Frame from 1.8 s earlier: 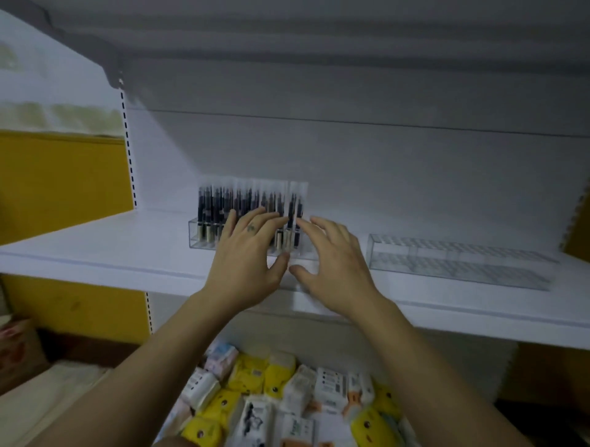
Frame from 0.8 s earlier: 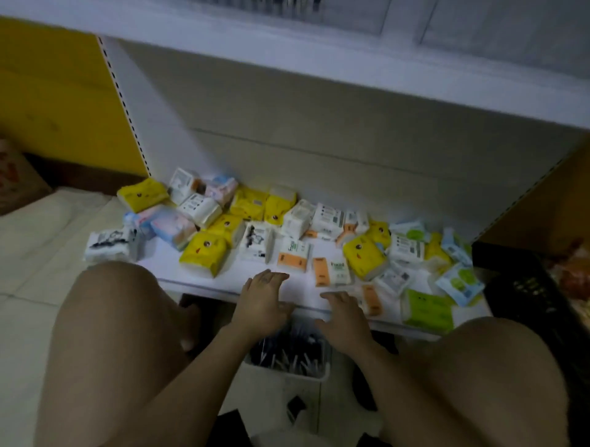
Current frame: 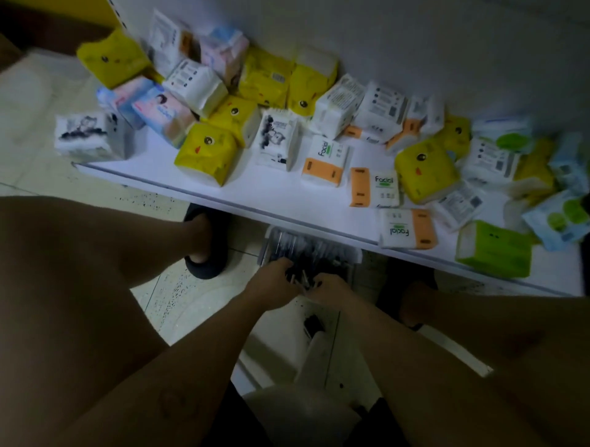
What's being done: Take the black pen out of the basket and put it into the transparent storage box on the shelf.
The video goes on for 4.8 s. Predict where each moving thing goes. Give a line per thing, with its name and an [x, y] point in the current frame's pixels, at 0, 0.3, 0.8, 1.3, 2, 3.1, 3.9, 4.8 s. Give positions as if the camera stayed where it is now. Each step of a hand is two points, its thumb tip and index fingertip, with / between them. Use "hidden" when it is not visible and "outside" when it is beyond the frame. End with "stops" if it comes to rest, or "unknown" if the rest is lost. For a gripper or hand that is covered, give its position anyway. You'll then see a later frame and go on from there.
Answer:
black pen with clear cap: hidden hidden hidden hidden hidden hidden [302, 261] [366, 168]
black pen with clear cap: hidden hidden hidden hidden hidden hidden [337, 274] [415, 190]
left hand: [302, 286]/[293, 266] [303, 286]/[296, 266] [290, 292]/[279, 278] [294, 288]/[285, 278] [288, 282]/[282, 276] [296, 287]/[293, 284] [300, 282]/[306, 280] [356, 190]/[365, 187]
right hand: [300, 291]/[314, 301] [291, 288]/[306, 286] [310, 290]/[311, 289] [308, 292]/[308, 298] [324, 306]/[321, 309] [328, 301]/[326, 301] [331, 296]/[331, 296] [386, 208]/[384, 213]

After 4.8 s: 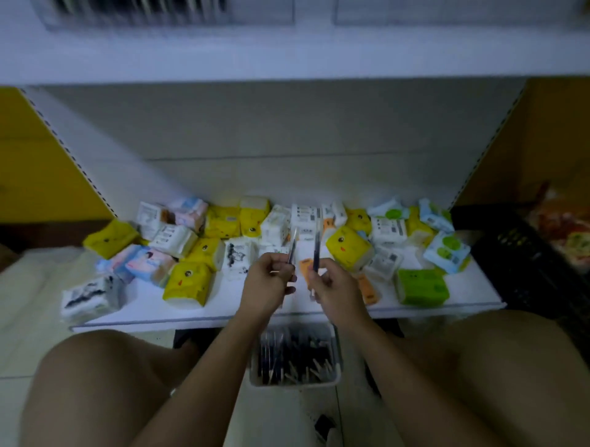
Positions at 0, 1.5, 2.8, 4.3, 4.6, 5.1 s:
black pen with clear cap: [290, 253] outside outside outside outside hidden
black pen with clear cap: [316, 255] outside outside stops
left hand: [286, 266]/[290, 262] outside outside outside [251, 126]/[243, 81] [289, 295]/[274, 260]
right hand: [306, 271]/[306, 273] outside outside outside [278, 142]/[280, 69] [300, 300]/[306, 264]

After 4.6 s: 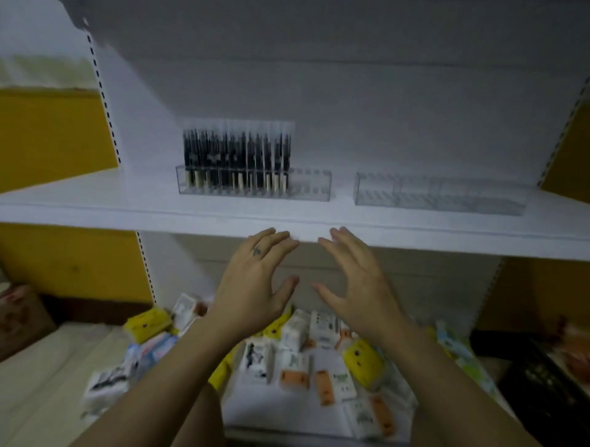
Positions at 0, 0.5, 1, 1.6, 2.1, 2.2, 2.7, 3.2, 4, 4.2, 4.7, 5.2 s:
black pen with clear cap: hidden hidden hidden hidden hidden hidden hidden hidden outside [296, 433] [291, 334] [300, 226]
black pen with clear cap: hidden hidden hidden hidden hidden hidden outside outside outside [315, 446] [307, 356] [323, 237]
left hand: [298, 273]/[295, 241] [305, 407]/[294, 368] outside/[291, 436] outside outside outside outside outside outside [291, 436]/[298, 442] [295, 334]/[296, 336] [303, 216]/[312, 204]
right hand: [313, 281]/[318, 236] [315, 415]/[322, 375] outside outside outside outside outside outside outside [313, 446]/outside [301, 346]/[304, 349] [317, 219]/[322, 215]

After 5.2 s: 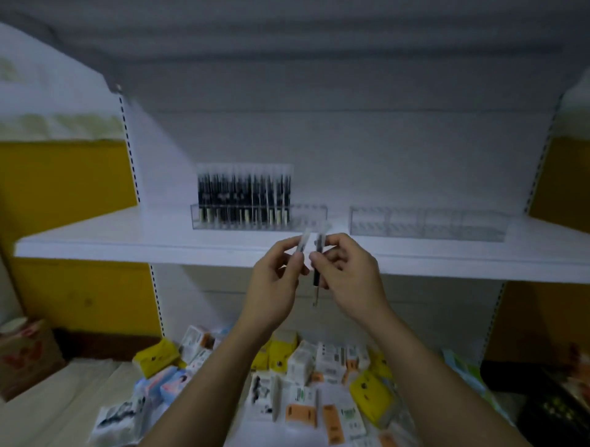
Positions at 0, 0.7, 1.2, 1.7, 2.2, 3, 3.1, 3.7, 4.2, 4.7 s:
black pen with clear cap: [297, 258] [299, 165] [302, 162] [300, 169] [296, 168] [298, 169] [297, 171] [297, 186] stops
black pen with clear cap: [317, 267] [324, 162] [307, 165] [309, 179] [307, 182] [305, 189] stops
left hand: [299, 249]/[307, 238] [307, 143]/[315, 117] [307, 146]/[307, 128] [306, 152]/[306, 139] [301, 151]/[297, 143] [301, 149]/[300, 141] [300, 152]/[299, 143] [304, 161]/[300, 156] [299, 178]/[298, 151] [303, 235]/[300, 210]
right hand: [312, 251]/[316, 248] [322, 148]/[328, 119] [302, 151]/[307, 133] [304, 168]/[308, 148] [304, 172]/[304, 151] [301, 180]/[299, 158] [301, 180]/[299, 158] [303, 178]/[301, 158] [303, 180]/[304, 153] [307, 234]/[311, 204]

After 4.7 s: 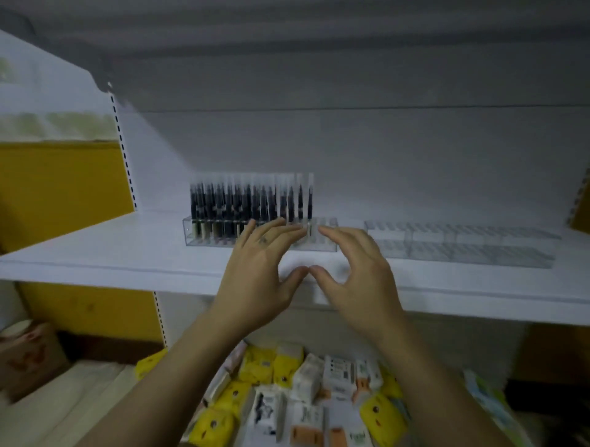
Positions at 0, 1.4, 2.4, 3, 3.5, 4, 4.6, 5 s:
black pen with clear cap: hidden hidden hidden hidden hidden outside outside [312, 408]
black pen with clear cap: hidden hidden hidden hidden hidden outside outside [327, 409]
left hand: [308, 265]/[304, 232] outside outside outside outside outside outside [314, 410]/[315, 412]
right hand: [312, 264]/[318, 227] outside outside outside outside outside outside [323, 436]/[322, 441]

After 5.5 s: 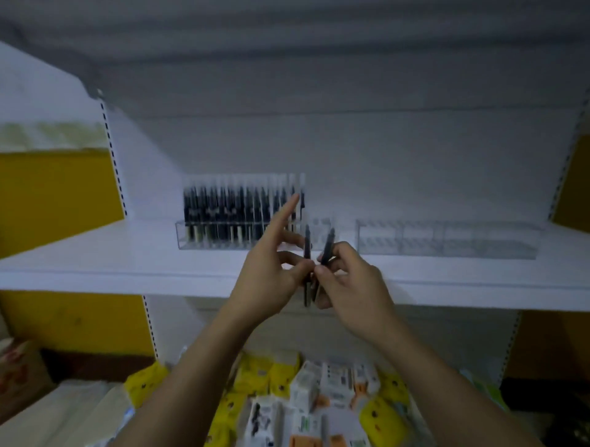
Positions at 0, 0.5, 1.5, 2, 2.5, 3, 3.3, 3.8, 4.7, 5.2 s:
black pen with clear cap: [307, 261] [317, 185] [295, 197] [292, 211] [291, 212] [291, 212] [291, 212] hidden hidden hidden
black pen with clear cap: [324, 261] [343, 175] [305, 195] [301, 210] [300, 211] [300, 211] [300, 211] hidden hidden hidden
left hand: [313, 256]/[300, 192] [322, 160]/[322, 129] [305, 171]/[303, 146] [296, 183]/[296, 170] [292, 194]/[296, 166] [288, 296]/[286, 266] [300, 398]/[294, 365] outside outside outside
right hand: [315, 263]/[318, 265] [333, 179]/[361, 116] [300, 173]/[305, 155] [302, 186]/[297, 172] [296, 202]/[304, 163] [305, 300]/[313, 262] [305, 397]/[312, 358] outside outside outside

